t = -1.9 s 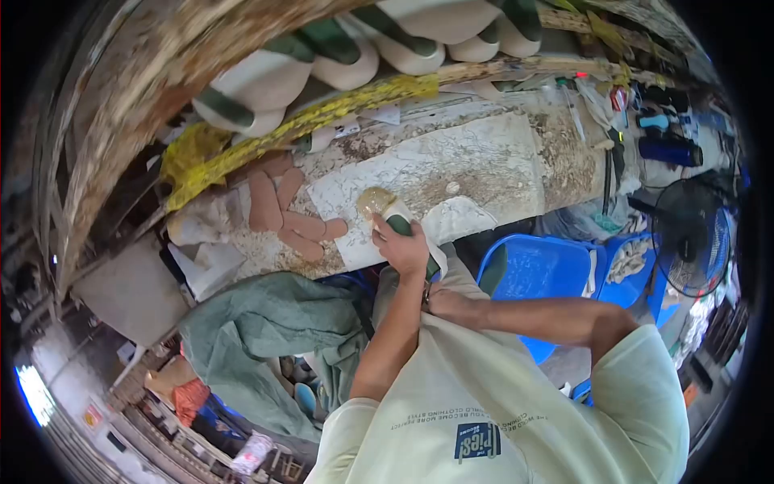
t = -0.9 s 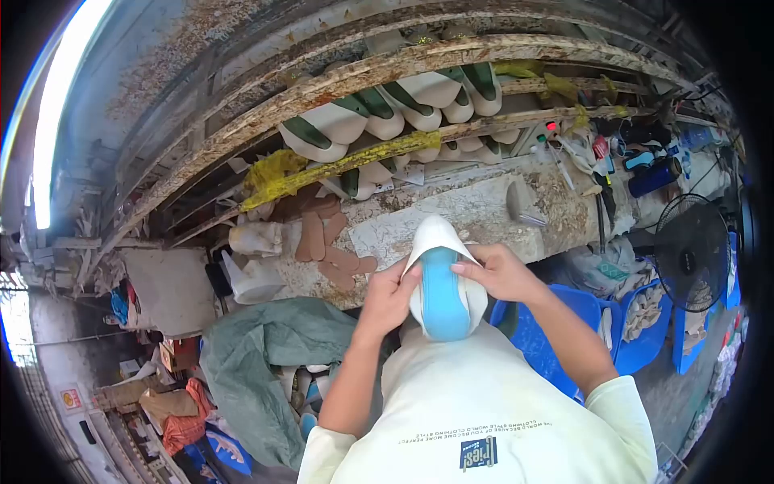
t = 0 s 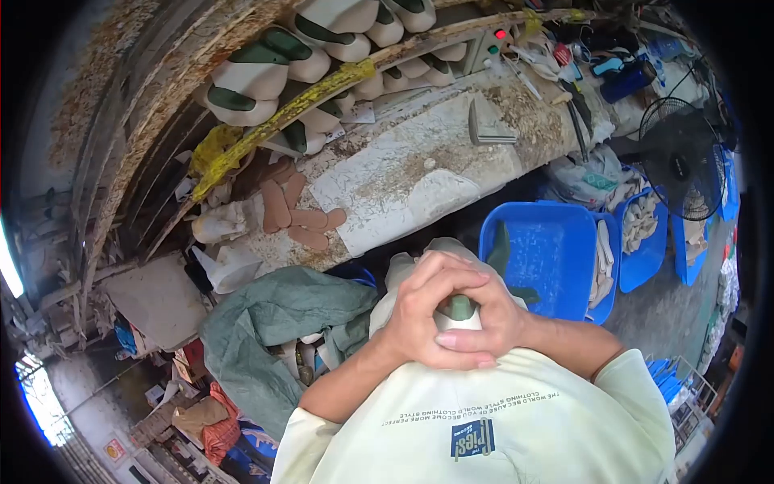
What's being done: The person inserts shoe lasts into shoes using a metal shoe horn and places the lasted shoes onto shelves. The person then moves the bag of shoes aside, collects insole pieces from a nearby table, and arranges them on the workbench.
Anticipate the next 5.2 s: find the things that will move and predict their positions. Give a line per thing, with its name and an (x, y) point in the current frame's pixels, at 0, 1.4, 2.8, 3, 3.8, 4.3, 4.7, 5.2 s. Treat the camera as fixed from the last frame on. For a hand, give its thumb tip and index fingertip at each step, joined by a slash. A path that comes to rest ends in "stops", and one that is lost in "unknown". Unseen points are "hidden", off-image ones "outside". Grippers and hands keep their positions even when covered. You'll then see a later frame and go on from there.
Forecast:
white shoe with gold toe: hidden hidden (501, 240) (501, 222) (455, 175) (382, 157) (375, 147) (382, 205)
green shoe last: (522, 295) hidden (525, 283) (521, 282) (524, 260) (412, 219) (398, 202) (389, 248)
left hand: (486, 354)/(483, 279) (317, 367)/(310, 367) (498, 229)/(500, 234) (502, 223)/(500, 233) (425, 140)/(464, 137) (358, 172)/(413, 163) (365, 169)/(379, 166) (384, 233)/(350, 209)
right hand: (446, 341)/(435, 297) (449, 18)/(467, 3) (534, 294)/(540, 284) (536, 281)/(536, 273) (556, 321)/(545, 288) (422, 285)/(448, 228) (417, 253)/(418, 196) (473, 142)/(475, 134)

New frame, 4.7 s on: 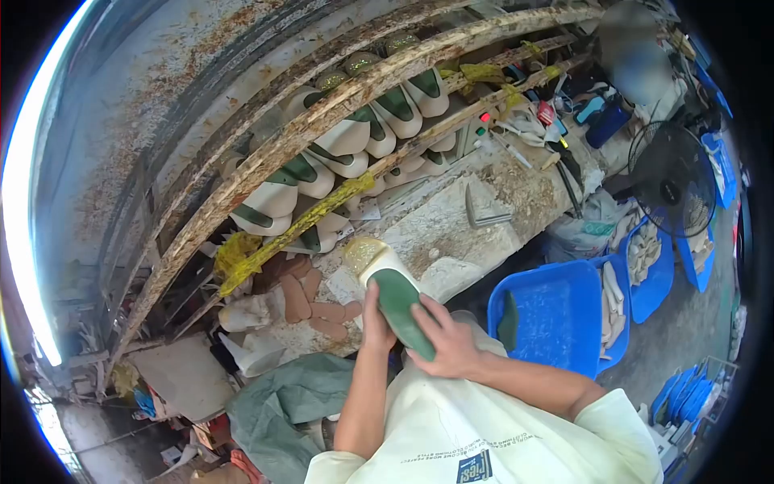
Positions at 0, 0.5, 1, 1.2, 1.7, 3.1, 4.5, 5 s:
white shoe with gold toe: (380, 266) (390, 311) (380, 310) (376, 302) (354, 300) (389, 270) (405, 335) (437, 405)
green shoe last: (403, 312) (397, 345) (378, 337) (386, 337) (375, 336) (413, 290) hidden (435, 381)
metal shoe horn: (481, 214) (472, 213) (452, 318) (452, 316) (441, 303) (434, 324) (516, 177) (516, 177)
left hand: (373, 289)/(385, 280) (393, 336)/(363, 315) (361, 330)/(356, 312) (364, 329)/(358, 308) (361, 332)/(344, 306) (408, 271)/(375, 268) (377, 336)/(380, 335) (419, 432)/(400, 381)
right hand: (419, 357)/(416, 314) (469, 233)/(469, 224) (445, 344)/(453, 333) (443, 347)/(442, 337) (424, 331)/(418, 325) (420, 325)/(435, 318) (423, 325)/(422, 328) (450, 413)/(420, 377)

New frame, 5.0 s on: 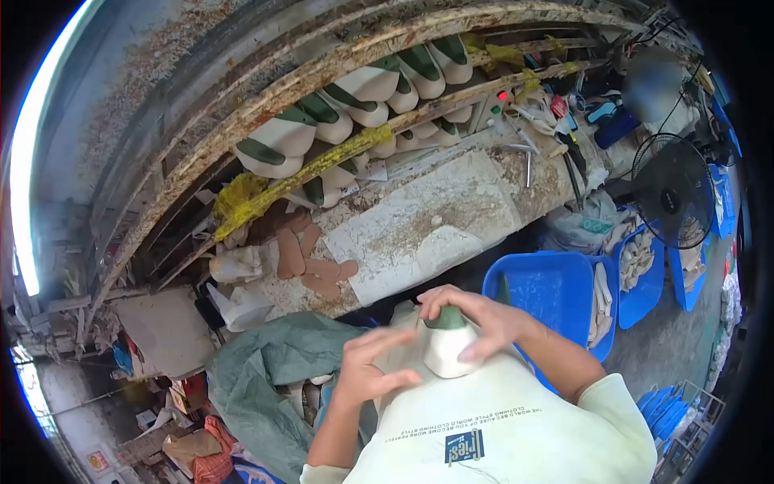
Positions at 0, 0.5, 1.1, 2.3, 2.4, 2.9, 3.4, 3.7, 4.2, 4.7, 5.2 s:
white shoe with gold toe: (450, 346) (455, 334) (412, 229) hidden hidden hidden hidden hidden hidden hidden hidden
green shoe last: (449, 318) (457, 322) (441, 213) hidden hidden hidden hidden hidden hidden hidden hidden
white shoe with gold toe: hidden hidden hidden (283, 423) (287, 404) (431, 360) (450, 338) (449, 300) (411, 222) (381, 215) (439, 271)
green shoe last: (502, 290) (502, 290) (502, 290) (502, 290) (502, 290) (502, 290) (513, 296) (525, 307) (461, 285) (410, 253) (418, 296)
metal shoe horn: (526, 160) (526, 160) (526, 160) (526, 160) (526, 160) (526, 160) (526, 160) (526, 160) (526, 160) (526, 160) (531, 143)
left hand: (426, 381)/(410, 319) (483, 356)/(477, 302) (230, 394)/(236, 378) (281, 413)/(274, 414) (286, 400)/(276, 400) (446, 359)/(426, 343) (464, 326)/(443, 317) (438, 276)/(444, 273) (394, 219)/(432, 213) (370, 217)/(402, 215) (408, 279)/(407, 258)
right hand: (464, 356)/(433, 315) (446, 344)/(441, 322) (473, 229)/(455, 218) (426, 293)/(428, 287) (469, 300)/(471, 297) (513, 344)/(520, 340) (499, 311)/(510, 313) (540, 325)/(530, 315) (471, 332)/(481, 297) (417, 292)/(429, 242) (518, 160)/(528, 159)

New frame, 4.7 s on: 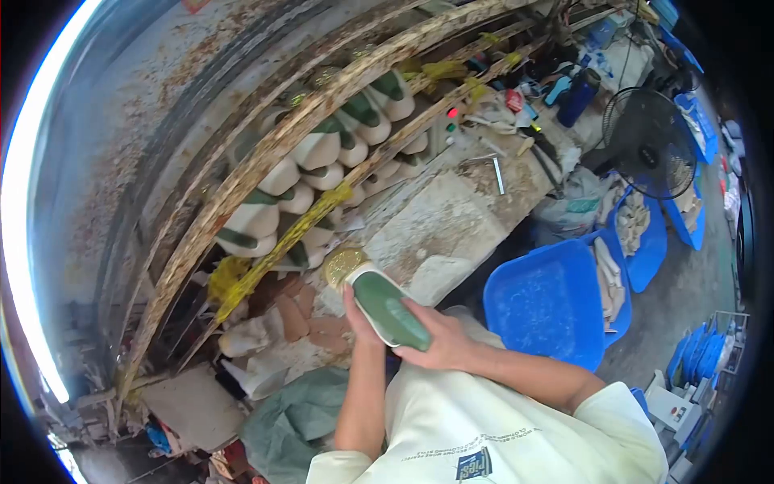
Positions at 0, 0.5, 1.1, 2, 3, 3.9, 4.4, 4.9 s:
white shoe with gold toe: (356, 281) (426, 316) (359, 280) (390, 275) (397, 281) (406, 327) (439, 402) (446, 399)
green shoe last: (391, 311) (409, 350) (387, 322) (412, 303) (414, 301) (425, 340) (435, 381) (443, 360)
metal shoe horn: (495, 169) (493, 164) (428, 308) (434, 333) (455, 287) (469, 197) stops
left hand: (346, 287)/(376, 274) (396, 334)/(393, 310) (384, 319)/(345, 295) (398, 281)/(400, 280) (412, 281)/(373, 288) (397, 345)/(391, 337) (459, 428)/(426, 351) (422, 385)/(383, 347)
right hand: (403, 349)/(403, 301) (484, 172)/(494, 167) (438, 303)/(436, 296) (429, 332)/(442, 326) (460, 271)/(455, 273) (434, 306)/(406, 294) (441, 425)/(417, 374) (475, 362)/(451, 358)

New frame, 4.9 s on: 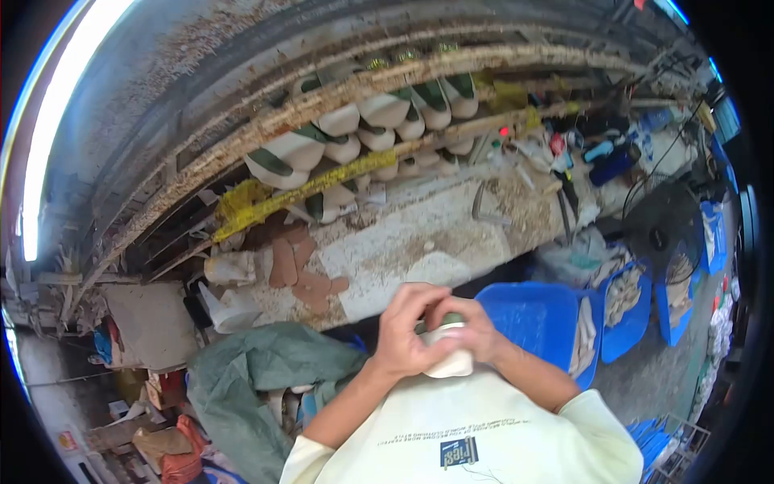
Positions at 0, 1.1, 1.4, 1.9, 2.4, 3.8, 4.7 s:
white shoe with gold toe: hidden (300, 437) (273, 423) (416, 372) (410, 383) (348, 247) (350, 264)
green shoe last: (494, 380) (494, 380) (494, 380) (494, 380) (506, 373) (376, 286) (369, 308)
metal shoe horn: (485, 211) (485, 211) (485, 211) (485, 211) (485, 211) (485, 211) (411, 309)
left hand: (432, 333)/(406, 286) (294, 440)/(289, 441) (263, 417)/(266, 420) (413, 370)/(409, 360) (420, 381)/(414, 374) (341, 260)/(370, 259) (371, 306)/(337, 275)
right hand: (488, 321)/(462, 318) (453, 65)/(459, 59) (476, 228)/(478, 219) (500, 392)/(500, 396) (493, 365)/(481, 372) (381, 332)/(384, 289) (418, 309)/(410, 299)

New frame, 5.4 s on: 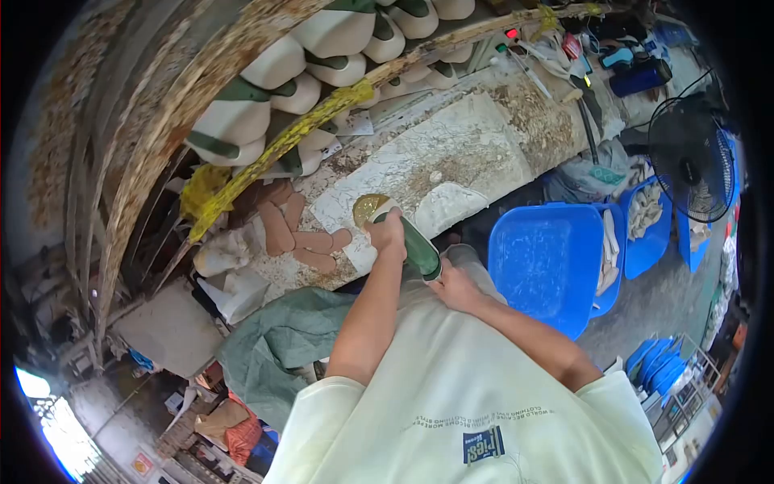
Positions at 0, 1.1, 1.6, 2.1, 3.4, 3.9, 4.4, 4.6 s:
white shoe with gold toe: (382, 215) (427, 254) (433, 251) (455, 358) (352, 226) (346, 232) (341, 228) (341, 228)
green shoe last: (416, 247) (403, 252) (431, 296) (465, 350) (340, 219) (337, 236) stops
metal shoe horn: (433, 276) (527, 113) (527, 113) (527, 113) (527, 113) (527, 113) hidden hidden
blue plastic basin: (545, 266) (545, 266) (545, 266) (545, 266) (562, 283) (595, 294) (572, 289) (572, 289)
left hand: (396, 214)/(369, 221) (387, 215)/(395, 216) (416, 307)/(409, 296) (499, 418)/(519, 340) (381, 254)/(363, 245) (359, 273)/(346, 265) (416, 356)/(410, 350) (390, 427)/(386, 418)
right hand: (428, 282)/(441, 272) (462, 232)/(435, 207) (493, 264)/(449, 228) (479, 400)/(478, 354) (512, 270)/(493, 272) (571, 293)/(568, 286) (567, 218)/(558, 220) (428, 284)/(431, 272)

